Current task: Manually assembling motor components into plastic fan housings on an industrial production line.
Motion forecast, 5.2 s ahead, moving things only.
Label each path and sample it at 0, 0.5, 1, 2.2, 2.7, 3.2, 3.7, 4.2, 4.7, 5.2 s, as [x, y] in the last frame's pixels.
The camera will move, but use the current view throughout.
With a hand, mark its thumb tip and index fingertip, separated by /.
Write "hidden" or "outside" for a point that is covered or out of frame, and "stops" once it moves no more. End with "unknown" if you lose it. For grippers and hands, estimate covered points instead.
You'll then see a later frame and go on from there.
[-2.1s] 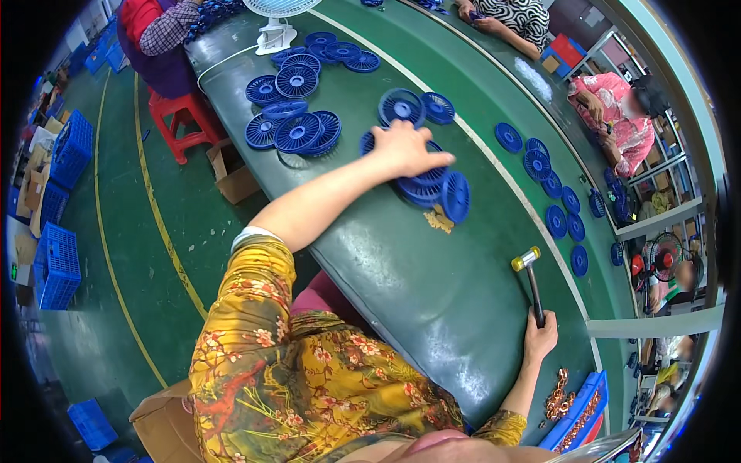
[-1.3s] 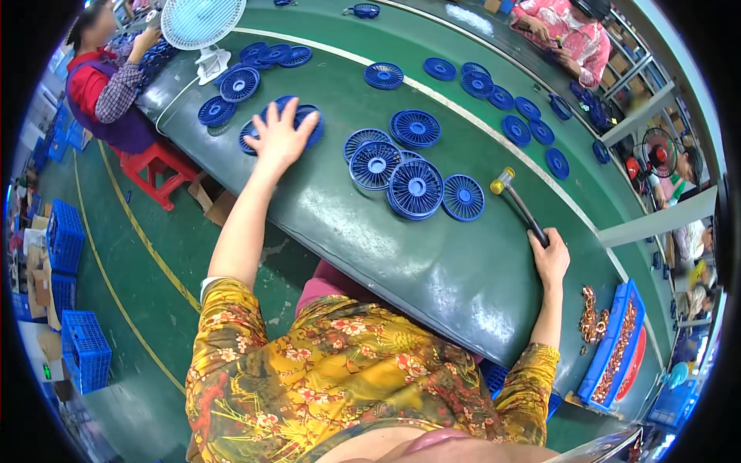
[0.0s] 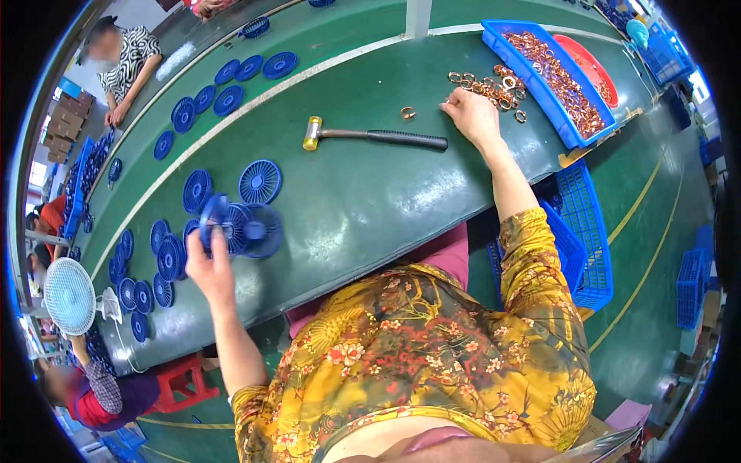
round blue fan grille: [213, 222] [376, 230] [252, 203] [320, 203] [343, 216] [361, 205] stops
round blue fan grille: [259, 231] [249, 261] [249, 261] [249, 261] [249, 261] [246, 264] [294, 239] [309, 222] [331, 245] [312, 213]
shiny copper ring: [408, 113] [408, 113] hidden [344, 197] hidden hidden hidden hidden hidden hidden
shiny copper ring: hidden [394, 164] [400, 168] hidden hidden [402, 161] [348, 223] [334, 213] [344, 247] hidden
left hand: [213, 229]/[210, 228] [372, 245]/[369, 226] [252, 208]/[247, 219] [322, 227]/[303, 203] [353, 231]/[338, 201] [279, 261]/[248, 244] [278, 237]/[283, 220] [316, 238]/[300, 214] [331, 247]/[313, 217] [329, 230]/[315, 203]
right hand: [440, 106]/[450, 105] [391, 170]/[400, 168] [406, 114]/[418, 115] [331, 219]/[329, 198] [376, 189]/[374, 177] [394, 177]/[398, 172] [338, 247]/[341, 239] [325, 233]/[327, 219] [363, 236]/[341, 218] [513, 115]/[520, 121]

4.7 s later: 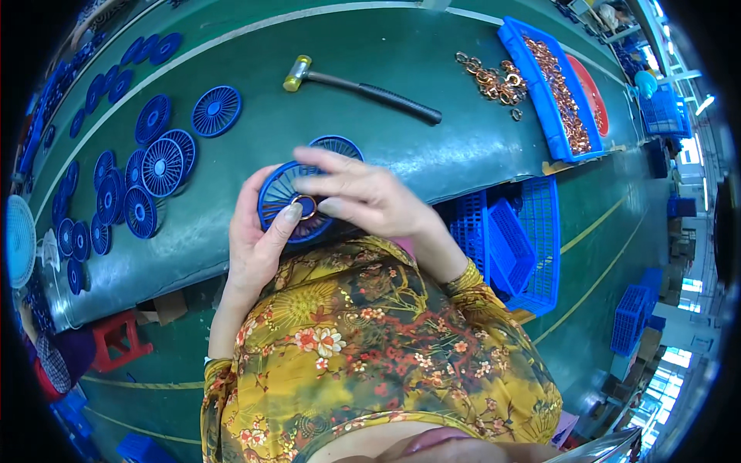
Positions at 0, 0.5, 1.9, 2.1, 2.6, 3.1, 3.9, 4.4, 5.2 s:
round blue fan grille: [336, 149] [336, 149] [336, 149] [336, 149] [336, 149] [336, 149] [336, 149] [348, 147] [369, 146]
round blue fan grille: [295, 203] [270, 164] [308, 158] stops
round blue fan grille: [217, 111] [217, 111] [190, 149] [252, 162] [268, 156] [278, 210] [275, 226] [219, 184] [243, 178]
shiny copper ring: [303, 207] hidden hidden hidden hidden hidden [275, 231] hidden hidden
shiny copper ring: [516, 115] hidden [353, 139] [298, 168] [267, 161] [276, 215] hidden hidden hidden
left hand: [294, 205]/[277, 167] [291, 185]/[281, 151] [193, 142]/[183, 155] [216, 156]/[233, 159] [271, 180]/[257, 159] [272, 208]/[261, 170] [268, 229]/[252, 188] [231, 208]/[233, 181] [218, 192]/[197, 171]
right hand: [333, 198]/[312, 173] [505, 110]/[510, 118] [355, 158]/[360, 145] [310, 183]/[315, 171] [276, 171]/[286, 160] [290, 220]/[268, 202] [310, 219]/[291, 201] [361, 182]/[348, 160] [462, 65]/[475, 66]

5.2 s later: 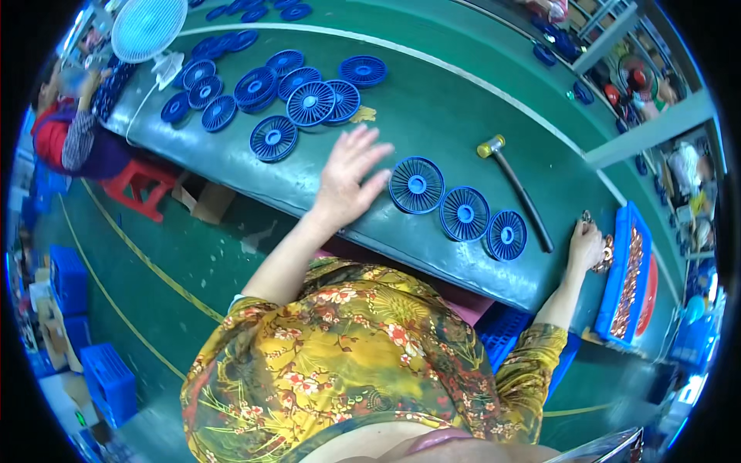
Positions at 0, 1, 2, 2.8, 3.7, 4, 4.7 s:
round blue fan grille: [273, 138] [392, 170] [411, 227] [420, 233] [417, 245] [420, 226] [348, 148]
shiny copper ring: [586, 216] [477, 204] hidden hidden [418, 243] [424, 231] hidden
left hand: [384, 174]/[384, 147] [356, 154]/[378, 161] [416, 225]/[421, 194] [410, 245]/[412, 207] [409, 224]/[420, 208] [417, 228]/[418, 195] [356, 161]/[347, 135]
right hand: [580, 221]/[587, 227] [469, 217]/[478, 214] [421, 244]/[424, 216] [426, 243]/[438, 203] [410, 259]/[426, 240] [427, 236]/[436, 206] [571, 193]/[588, 195]

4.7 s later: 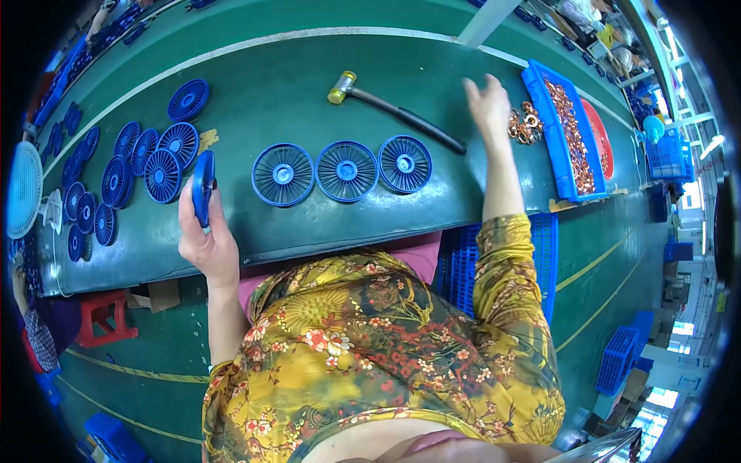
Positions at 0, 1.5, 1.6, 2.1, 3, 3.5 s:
round blue fan grille: [204, 188] [227, 185] stops
round blue fan grille: [163, 177] [268, 170] [295, 173] [298, 173] [326, 228] [190, 193]
shiny copper ring: hidden [362, 159] [332, 181] [310, 177] hidden hidden
left hand: [218, 193]/[195, 178] [244, 173]/[249, 167] [259, 172]/[270, 159] [291, 184]/[278, 161] [324, 237]/[308, 196] [193, 203]/[187, 182]
right hand: [462, 83]/[483, 76] [359, 177]/[365, 165] [333, 200]/[340, 186] [311, 195]/[315, 183] [339, 233]/[319, 196] [502, 112]/[512, 119]

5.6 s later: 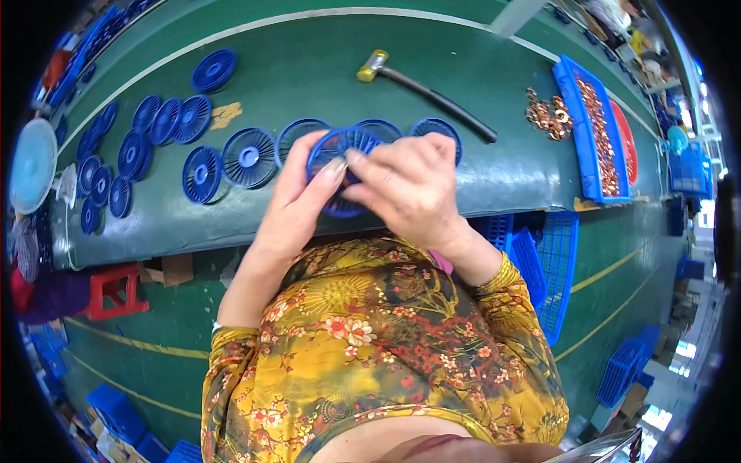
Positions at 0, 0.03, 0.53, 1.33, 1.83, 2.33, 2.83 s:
round blue fan grille: [344, 170] [345, 180] [263, 160] [169, 185] stops
round blue fan grille: [192, 119] [192, 119] [192, 119] [198, 112] [226, 45] [409, 138] [421, 142]
shiny copper ring: [347, 169] [350, 177] [273, 163] hidden hidden hidden hidden
shiny copper ring: hidden hidden hidden hidden [512, 111] [429, 146] [440, 142]
left hand: [338, 161]/[337, 134] [339, 170]/[341, 142] [260, 174]/[238, 143] [212, 99]/[190, 81] [229, 56]/[221, 39] [385, 126]/[394, 114] [405, 147]/[397, 125]
right hand: [357, 195]/[361, 160] [360, 204]/[363, 170] [436, 133]/[444, 103] [530, 106]/[538, 112] [508, 120]/[513, 116] [424, 162]/[436, 156] [430, 155]/[443, 155]

